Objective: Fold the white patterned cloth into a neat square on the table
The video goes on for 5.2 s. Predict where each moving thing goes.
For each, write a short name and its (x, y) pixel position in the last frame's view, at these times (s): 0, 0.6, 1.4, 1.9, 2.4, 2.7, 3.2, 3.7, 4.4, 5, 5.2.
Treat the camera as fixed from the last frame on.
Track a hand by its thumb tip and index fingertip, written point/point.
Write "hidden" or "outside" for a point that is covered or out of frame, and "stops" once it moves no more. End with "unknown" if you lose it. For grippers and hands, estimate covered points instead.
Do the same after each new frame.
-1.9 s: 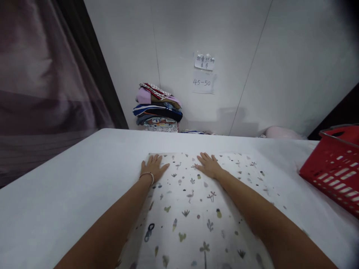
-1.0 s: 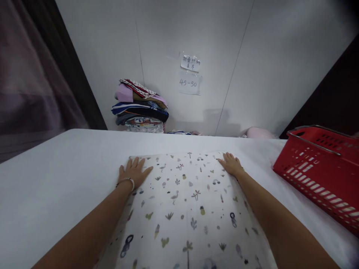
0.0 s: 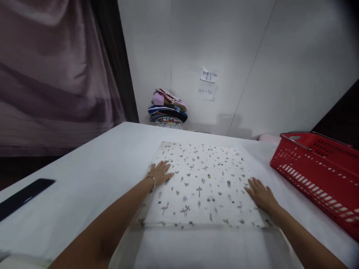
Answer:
left hand: (173, 176)/(170, 167) (162, 206)/(162, 193) (181, 227)/(182, 226) (182, 225)/(184, 225) (182, 232)/(183, 227) (183, 230)/(182, 226) (183, 233)/(182, 230) (182, 226)/(180, 226) (178, 225)/(177, 228) (175, 229)/(177, 228) (173, 229)/(177, 228)
right hand: (248, 191)/(248, 182) (253, 212)/(250, 200) (209, 228)/(204, 224) (208, 226)/(204, 226) (208, 231)/(202, 226) (209, 228)/(204, 226) (207, 232)/(202, 225) (207, 230)/(202, 225) (205, 227)/(201, 224) (207, 231)/(201, 227) (209, 231)/(201, 226)

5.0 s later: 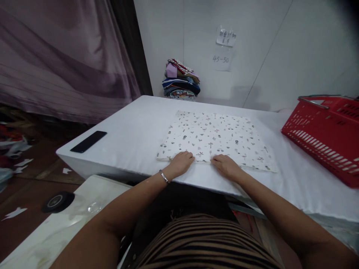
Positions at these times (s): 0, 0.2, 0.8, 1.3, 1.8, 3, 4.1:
white patterned cloth: (215, 140) (215, 141) (217, 144) (218, 142) (207, 137) (206, 138) (203, 136)
left hand: (191, 160)/(192, 161) (190, 161)/(192, 161) (188, 163)/(193, 156) (164, 156)/(168, 155) (178, 160)/(181, 154) (188, 160)/(190, 158) (187, 160)/(189, 157)
right hand: (214, 164)/(209, 163) (215, 164)/(209, 162) (198, 164)/(193, 160) (197, 163)/(191, 161) (193, 161)/(192, 161) (281, 169)/(276, 166) (273, 166)/(278, 171)

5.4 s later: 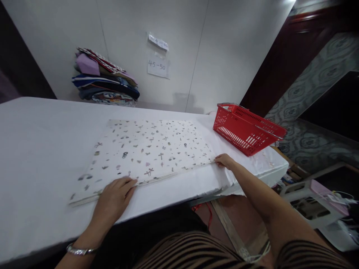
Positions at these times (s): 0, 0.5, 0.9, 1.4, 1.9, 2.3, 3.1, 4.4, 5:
white patterned cloth: (150, 149) (150, 150) (152, 150) (155, 149) (155, 149) (156, 149) (162, 150) stops
left hand: (134, 187)/(137, 182) (134, 187)/(136, 182) (136, 188)/(138, 184) (138, 188)/(140, 184) (150, 181)/(152, 179) (150, 181)/(151, 181) (156, 183)/(155, 183) (112, 195)/(116, 198) (86, 193)/(79, 190)
right hand: (212, 160)/(215, 160) (210, 160)/(213, 160) (218, 159)/(219, 158) (215, 161)/(214, 160) (214, 164)/(211, 163) (216, 163)/(213, 163) (188, 173)/(184, 171) (163, 182)/(157, 185) (160, 187)/(151, 179)

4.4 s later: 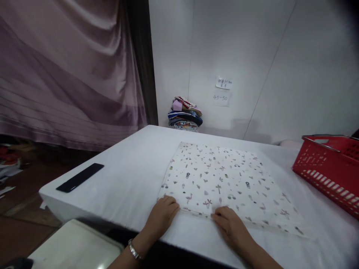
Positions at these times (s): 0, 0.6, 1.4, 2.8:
left hand: (178, 207)/(179, 212) (164, 196)/(161, 190) (162, 197)/(160, 202) (160, 201)/(160, 200)
right hand: (219, 219)/(213, 219) (215, 223)/(207, 208) (207, 215)/(202, 198) (165, 202)/(161, 202)

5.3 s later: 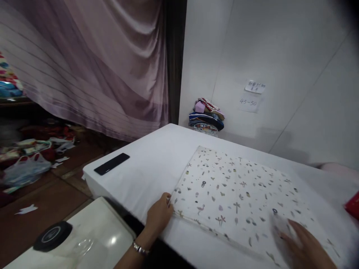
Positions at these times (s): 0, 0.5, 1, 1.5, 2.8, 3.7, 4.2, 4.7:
white patterned cloth: (242, 196) (235, 198) (233, 196) (234, 193) (234, 193) (234, 193) (248, 199) (248, 197)
left hand: (169, 205)/(170, 198) (169, 202)/(169, 197) (169, 201)/(168, 197) (191, 178)/(187, 171) (209, 157)/(205, 151) (181, 179)/(178, 170) (176, 197)/(172, 197) (179, 189)/(175, 188)

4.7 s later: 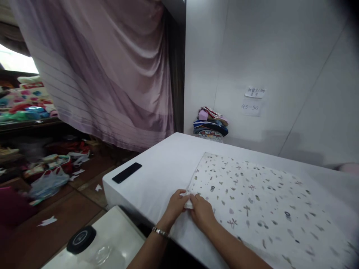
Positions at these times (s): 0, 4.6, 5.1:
white patterned cloth: (258, 200) (228, 196) (222, 202)
right hand: (193, 209)/(189, 196) (214, 239)/(208, 243) (273, 188)/(270, 186)

